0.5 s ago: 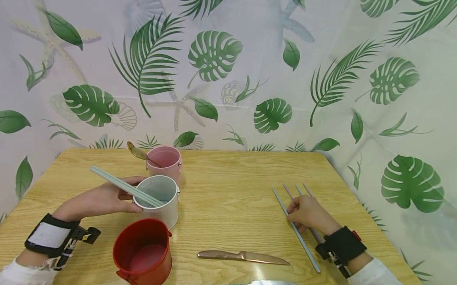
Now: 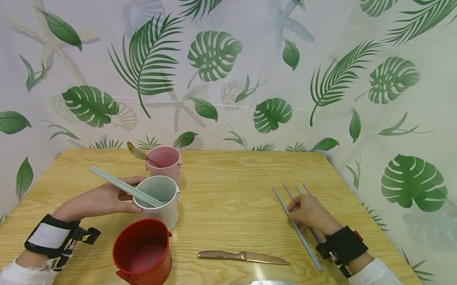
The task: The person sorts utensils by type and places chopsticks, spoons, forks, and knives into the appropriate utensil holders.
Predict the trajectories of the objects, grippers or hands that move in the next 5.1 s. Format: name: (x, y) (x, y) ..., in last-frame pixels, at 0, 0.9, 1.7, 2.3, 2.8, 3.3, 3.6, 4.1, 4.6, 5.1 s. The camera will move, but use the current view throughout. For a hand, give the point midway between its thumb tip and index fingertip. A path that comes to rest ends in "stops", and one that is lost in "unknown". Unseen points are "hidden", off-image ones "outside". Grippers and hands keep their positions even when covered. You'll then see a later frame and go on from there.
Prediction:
blue straw-like chopstick: (296, 228) (293, 219) (272, 194) (238, 172) (218, 157) (205, 145) (196, 142) (182, 144) (166, 151) (152, 162)
right hand: (290, 208) (288, 199) (270, 179) (244, 165) (226, 154) (215, 145) (208, 144) (194, 147) (180, 156) (166, 164)

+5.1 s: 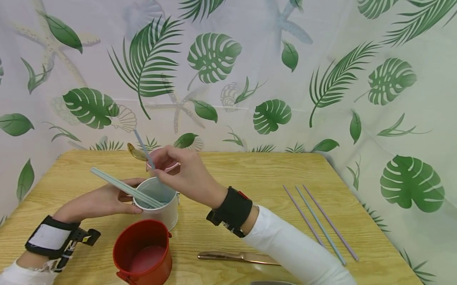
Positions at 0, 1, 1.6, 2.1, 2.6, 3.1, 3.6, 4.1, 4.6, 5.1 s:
blue straw-like chopstick: (151, 164) (138, 174) (134, 181) (130, 184) stops
right hand: (165, 167) (157, 176) (155, 183) (154, 185) (154, 183) (157, 181) (173, 184) (201, 181) (230, 174) (258, 167)

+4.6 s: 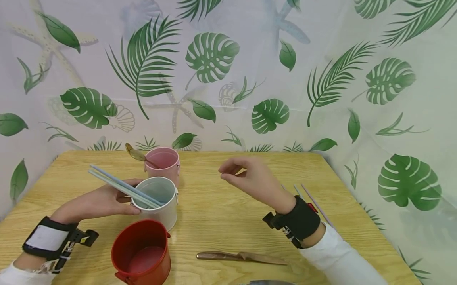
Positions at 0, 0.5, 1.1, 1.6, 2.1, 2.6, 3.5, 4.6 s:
right hand: (228, 173) (256, 166) (279, 168) (291, 173) (295, 178) (295, 195) (298, 205) (298, 206)

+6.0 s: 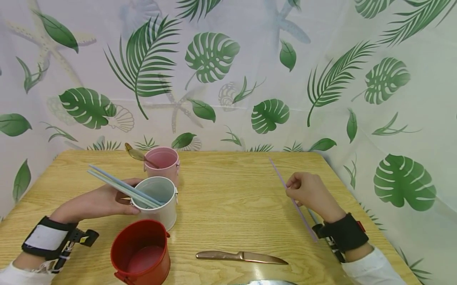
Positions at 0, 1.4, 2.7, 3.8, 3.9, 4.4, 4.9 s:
purple straw-like chopstick: (293, 199) (245, 166) (197, 152) (167, 156) (166, 158) (157, 165) (150, 166)
right hand: (289, 186) (249, 162) (207, 156) (181, 158) (179, 160) (173, 168) (166, 170)

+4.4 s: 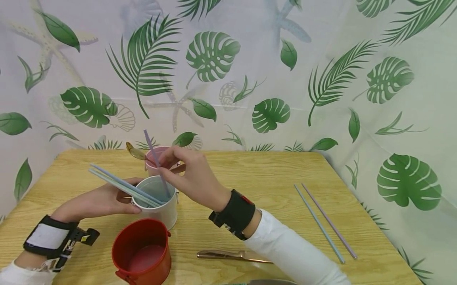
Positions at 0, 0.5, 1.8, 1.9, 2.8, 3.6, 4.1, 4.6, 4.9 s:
purple straw-like chopstick: (157, 164) (150, 165) (137, 175) (136, 175) (131, 179) (136, 175) stops
right hand: (173, 167) (167, 169) (158, 177) (157, 177) (154, 178) (162, 175) (188, 168) (220, 168) (238, 164)

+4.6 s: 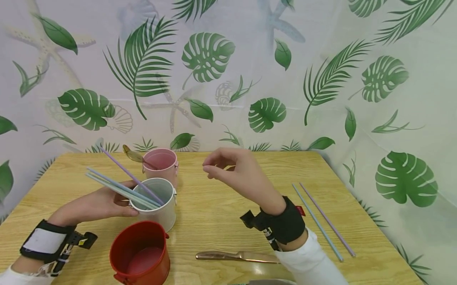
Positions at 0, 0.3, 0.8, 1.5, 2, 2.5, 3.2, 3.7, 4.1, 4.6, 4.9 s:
right hand: (214, 167) (232, 163) (261, 150) (295, 140) (304, 145) (313, 161) (309, 196) (307, 203) stops

